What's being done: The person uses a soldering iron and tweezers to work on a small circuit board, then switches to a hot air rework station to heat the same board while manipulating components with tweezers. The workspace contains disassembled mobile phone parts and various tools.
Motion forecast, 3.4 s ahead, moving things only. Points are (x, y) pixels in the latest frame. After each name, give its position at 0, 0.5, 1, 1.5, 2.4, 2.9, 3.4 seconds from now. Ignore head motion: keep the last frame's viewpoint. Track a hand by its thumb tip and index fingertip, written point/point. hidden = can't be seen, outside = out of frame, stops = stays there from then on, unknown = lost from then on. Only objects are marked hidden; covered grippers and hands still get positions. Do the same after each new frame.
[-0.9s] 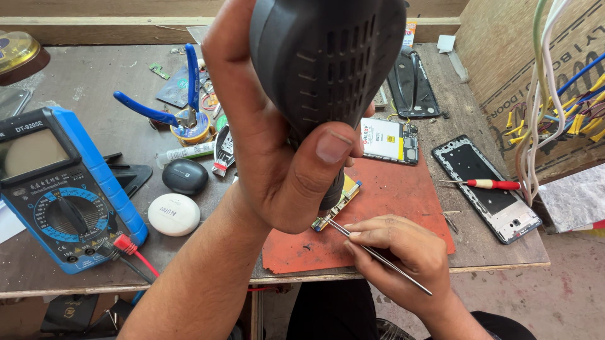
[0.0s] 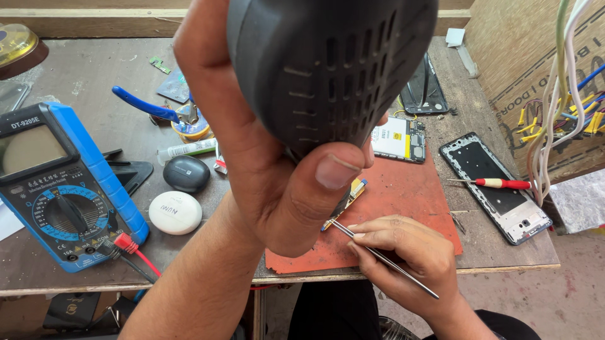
black hot air gun: (331, 80) (329, 80) (291, 76) (295, 76) (312, 78) stops
left hand: (344, 149)/(253, 2) (344, 143)/(262, 2) (318, 139)/outside (315, 122)/outside (329, 140)/(256, 14) (326, 145)/(251, 19) (330, 140)/outside

